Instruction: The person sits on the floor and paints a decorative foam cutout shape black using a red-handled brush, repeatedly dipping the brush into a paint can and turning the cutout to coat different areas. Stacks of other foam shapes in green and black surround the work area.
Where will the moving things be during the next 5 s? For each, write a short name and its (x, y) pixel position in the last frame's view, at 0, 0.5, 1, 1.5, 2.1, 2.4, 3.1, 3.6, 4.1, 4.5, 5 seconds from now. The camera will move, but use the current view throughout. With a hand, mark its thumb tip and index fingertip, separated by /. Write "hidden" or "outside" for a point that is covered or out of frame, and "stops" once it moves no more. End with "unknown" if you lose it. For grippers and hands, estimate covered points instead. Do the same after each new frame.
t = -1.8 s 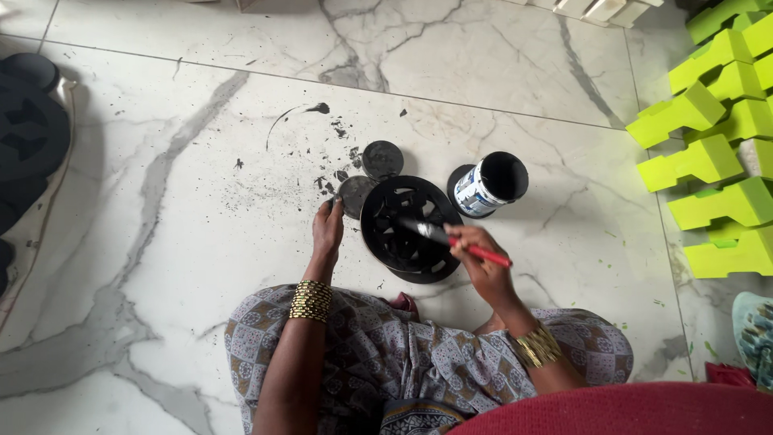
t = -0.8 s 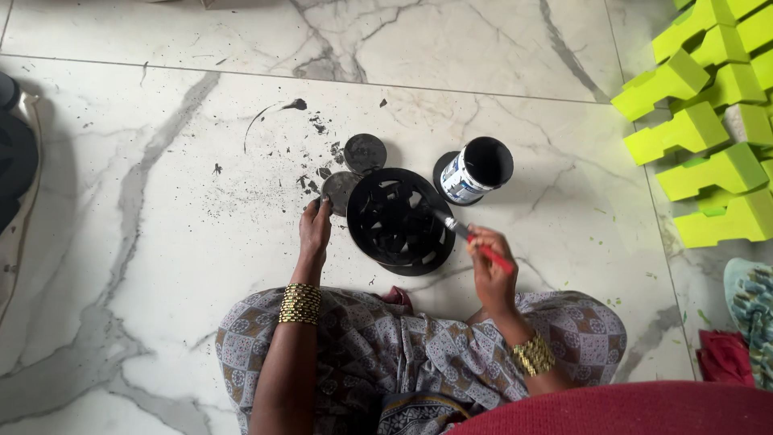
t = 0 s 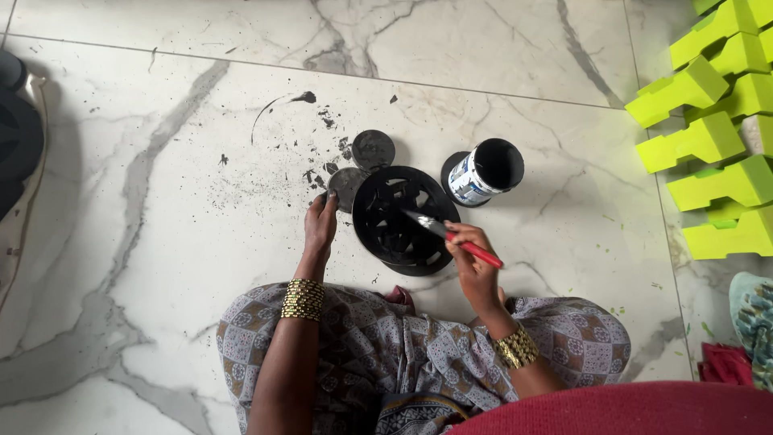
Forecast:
red-handled paintbrush: (452, 237) (456, 274) (464, 275) (420, 164) (478, 221) (446, 208) (542, 243) (509, 256) (482, 266) (484, 247) (511, 262)
round black patterned foam cutout: (405, 216) (405, 216) (405, 216) (405, 216) (405, 216) (405, 216) (425, 221) (434, 225) (427, 224) stops
left hand: (331, 196)/(335, 202) (331, 199)/(335, 208) (329, 195)/(336, 205) (318, 192)/(330, 200) (325, 196)/(333, 202) (324, 195)/(332, 205) (401, 254)/(393, 222) (400, 249)/(394, 232) (365, 241)/(355, 232) (371, 233)/(362, 226) (359, 235)/(355, 229)
right hand: (449, 249)/(452, 245) (456, 285)/(458, 287) (468, 284)/(469, 282) (416, 169)/(419, 165) (477, 230)/(480, 229) (452, 217)/(449, 212) (538, 250)/(545, 249) (507, 259)/(509, 261) (485, 275)/(488, 272) (482, 255)/(488, 251) (507, 267)/(509, 268)

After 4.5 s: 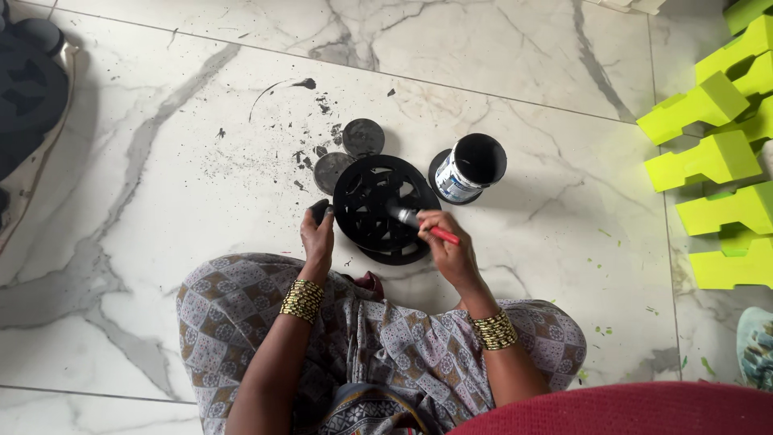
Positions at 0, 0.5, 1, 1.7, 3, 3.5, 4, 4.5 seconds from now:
red-handled paintbrush: (423, 224) (455, 245) (409, 258) (480, 223) (518, 227) (550, 231) (564, 232) (551, 230)
round black patterned foam cutout: (385, 203) (385, 203) (385, 203) (385, 203) (396, 207) (403, 209) (428, 186) (396, 202)
left hand: (331, 208)/(326, 201) (320, 209)/(319, 204) (310, 206)/(314, 203) (315, 206)/(321, 205) (391, 254)/(397, 233) (398, 248)/(402, 235) (407, 207)/(403, 195) (363, 215)/(362, 197)
right hand: (421, 232)/(427, 228) (450, 250)/(451, 251) (411, 263)/(410, 265) (471, 224)/(481, 221) (534, 229)/(543, 227) (563, 233)/(572, 231) (582, 237)/(591, 234) (566, 234)/(577, 232)

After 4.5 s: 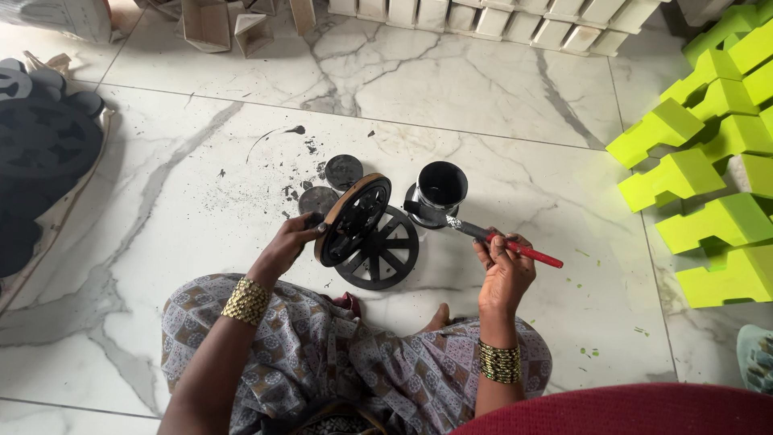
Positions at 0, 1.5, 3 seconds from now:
red-handled paintbrush: (486, 236) (476, 187) (458, 235)
round black patterned foam cutout: (354, 220) (324, 203) (319, 214)
left hand: (322, 232)/(325, 219) (281, 207)/(281, 184) (277, 222)/(270, 211)
right hand: (498, 237)/(509, 236) (479, 192)/(492, 191) (477, 243)/(481, 245)

